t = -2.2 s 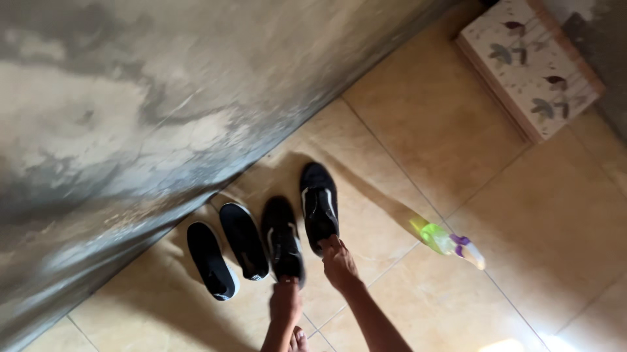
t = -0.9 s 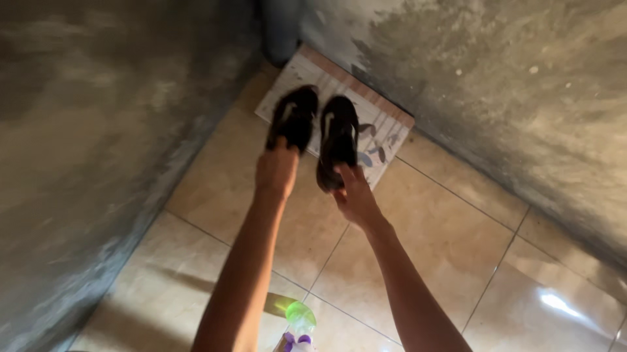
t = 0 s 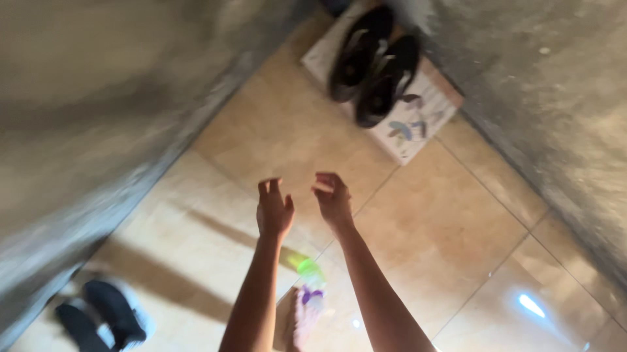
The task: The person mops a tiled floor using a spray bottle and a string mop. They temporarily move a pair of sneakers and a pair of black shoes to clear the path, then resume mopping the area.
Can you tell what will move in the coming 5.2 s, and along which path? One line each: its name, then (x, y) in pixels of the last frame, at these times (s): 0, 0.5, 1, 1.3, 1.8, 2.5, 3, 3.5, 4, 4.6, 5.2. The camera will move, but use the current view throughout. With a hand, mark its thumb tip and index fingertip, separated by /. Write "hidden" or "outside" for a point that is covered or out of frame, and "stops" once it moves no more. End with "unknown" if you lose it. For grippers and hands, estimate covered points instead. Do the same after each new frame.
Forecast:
black slip-on shoe with white sole: (82, 330) (82, 330) (134, 313) (146, 304) (168, 309) (434, 178) (442, 132) (448, 123) (448, 123) (448, 123) hidden
black slip-on shoe with white sole: (117, 312) (117, 312) (149, 301) (151, 302) (195, 327) (481, 217) (494, 163) (492, 145) (492, 145) (492, 145) hidden
green spray bottle with purple nozzle: (311, 284) (311, 284) (311, 284) (311, 284) (311, 284) (311, 284) (311, 284) (311, 284) (311, 284) (349, 247) outside
left hand: (289, 195)/(279, 178) (185, 304)/(171, 295) outside/(179, 327) (186, 340)/(181, 327) (197, 308)/(192, 293) (409, 220)/(416, 213) (414, 189)/(428, 165) (416, 186)/(446, 169) (348, 187)/(349, 168) (336, 276)/(339, 240) outside
right hand: (317, 186)/(319, 172) (220, 288)/(218, 275) (200, 316)/(195, 310) (198, 315)/(196, 316) (240, 303)/(236, 289) (451, 239)/(455, 227) (442, 208)/(455, 182) (444, 202)/(483, 185) (313, 286)/(318, 259) (359, 253)/(366, 242) outside

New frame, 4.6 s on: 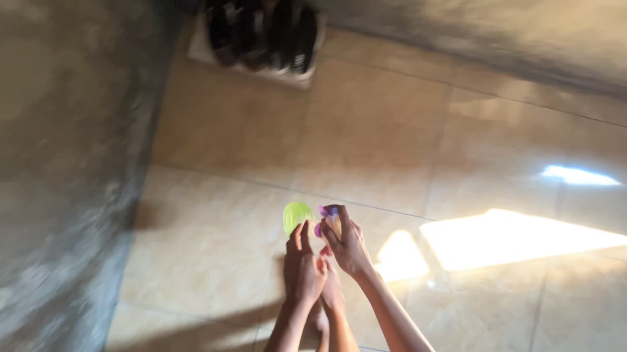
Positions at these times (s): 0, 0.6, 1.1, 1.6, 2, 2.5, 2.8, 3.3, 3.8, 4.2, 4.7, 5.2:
green spray bottle with purple nozzle: (311, 220) (589, 310) outside outside outside hidden hidden hidden hidden hidden hidden hidden
left hand: (321, 249)/(305, 218) (526, 293)/(521, 260) outside outside outside outside outside unknown
right hand: (323, 220)/(327, 207) (572, 279)/(556, 252) outside outside outside outside outside outside outside outside outside outside

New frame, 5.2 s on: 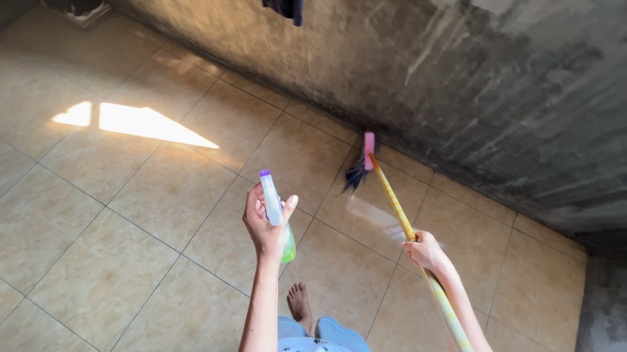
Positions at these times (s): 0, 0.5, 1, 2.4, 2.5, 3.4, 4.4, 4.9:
green spray bottle with purple nozzle: (278, 218) (317, 250) (311, 251) (325, 274) (314, 281) (143, 313) outside outside
string mop with yellow handle and pink head: (369, 152) (349, 193) (336, 182) (400, 244) (398, 253) (343, 205) (117, 189) (100, 161)
left hand: (295, 198)/(272, 184) (337, 237)/(314, 218) (323, 231)/(311, 218) (342, 256)/(325, 244) (330, 260)/(313, 248) (152, 286)/(130, 282) (3, 213)/outside outside
right hand: (402, 243)/(406, 246) (378, 293)/(379, 284) (362, 231)/(356, 236) (411, 302)/(410, 307) (407, 300)/(409, 308) (313, 235)/(311, 234) (131, 194)/(134, 199) (92, 155)/(96, 155)

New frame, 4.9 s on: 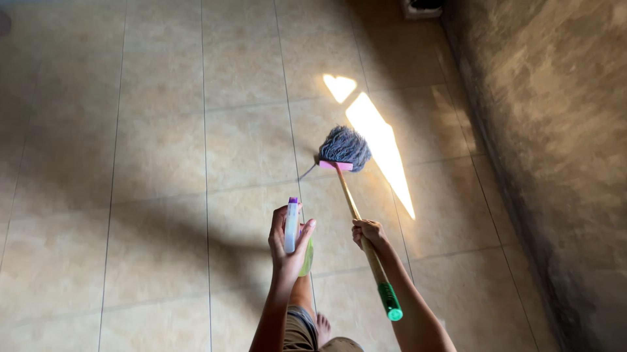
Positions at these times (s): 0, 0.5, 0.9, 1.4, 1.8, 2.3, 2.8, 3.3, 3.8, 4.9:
green spray bottle with purple nozzle: (297, 238) (306, 109) (308, 57) (312, 8) (333, 6) (331, 4) (303, 27) (292, 39) (284, 18) (302, 24)
string mop with yellow handle and pink head: (336, 165) (347, 110) (354, 73) (337, 37) (350, 38) (351, 22) (342, 16) (327, 9) outside (329, 0)
left hand: (313, 221)/(297, 207) (312, 92)/(310, 85) (307, 42)/(311, 43) outside outside outside/(334, 1) (297, 3)/(295, 12) (290, 22)/(289, 29) (283, 6)/(285, 10) (298, 7)/(300, 14)
right hand: (354, 220)/(356, 223) (364, 163)/(367, 167) (372, 126)/(371, 127) (358, 68)/(357, 69) (366, 71)/(367, 72) (368, 67)/(368, 69) (365, 63)/(363, 65) (360, 45)/(359, 53) (343, 14)/(344, 21) (350, 39)/(352, 44)

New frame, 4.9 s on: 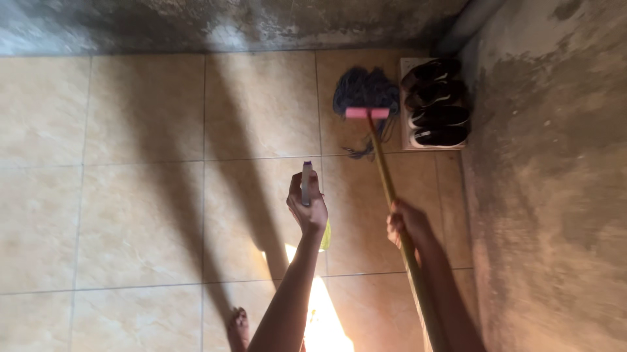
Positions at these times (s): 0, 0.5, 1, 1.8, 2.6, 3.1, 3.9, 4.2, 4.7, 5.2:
green spray bottle with purple nozzle: (313, 205) (289, 203) (298, 211) (289, 213) (285, 204) (250, 202) (248, 195) (239, 200) (234, 202) (228, 200)
string mop with yellow handle and pink head: (367, 113) (383, 70) (339, 150) (369, 77) (344, 116) (344, 104) (313, 97) (322, 57) (292, 112) (272, 121)
left hand: (310, 170)/(312, 173) (286, 172)/(287, 169) (292, 175)/(289, 172) (284, 181)/(284, 176) (285, 172)/(282, 176) (250, 152)/(246, 169) (236, 152)/(241, 153) (225, 156)/(230, 159) (221, 158)/(225, 160) (215, 153)/(220, 159)
right hand: (391, 202)/(393, 214) (390, 149)/(390, 151) (369, 287)/(367, 272) (381, 173)/(385, 194) (383, 211)/(393, 235) (377, 195)/(377, 207) (339, 210)/(342, 209) (334, 131)/(331, 141) (320, 221)/(315, 239) (305, 248)/(308, 232)

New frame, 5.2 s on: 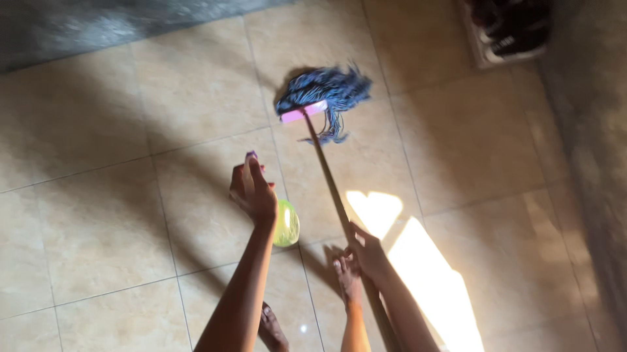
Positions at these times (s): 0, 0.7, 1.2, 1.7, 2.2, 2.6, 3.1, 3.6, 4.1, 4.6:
green spray bottle with purple nozzle: (271, 202) (262, 209) (259, 227) (185, 284) (224, 258) (313, 227) (325, 223) (309, 242) (218, 267) (217, 237)
string mop with yellow handle and pink head: (303, 111) (308, 76) (285, 150) (239, 85) (296, 138) (382, 127) (407, 74) (347, 123) (274, 153) (266, 78)
left hand: (253, 156)/(259, 160) (238, 170)/(243, 169) (242, 182)/(247, 185) (159, 240)/(155, 233) (209, 219)/(210, 211) (307, 188)/(309, 190) (309, 186)/(310, 185) (292, 203)/(294, 200) (203, 230)/(209, 226) (203, 208)/(208, 206)
right hand: (351, 241)/(351, 224) (346, 175)/(341, 182) (337, 278)/(331, 268) (275, 156)/(281, 169) (323, 243)/(325, 263) (403, 236)/(402, 262) (435, 150)/(439, 167) (382, 215)/(385, 232) (324, 246)/(320, 255) (316, 141)/(320, 157)

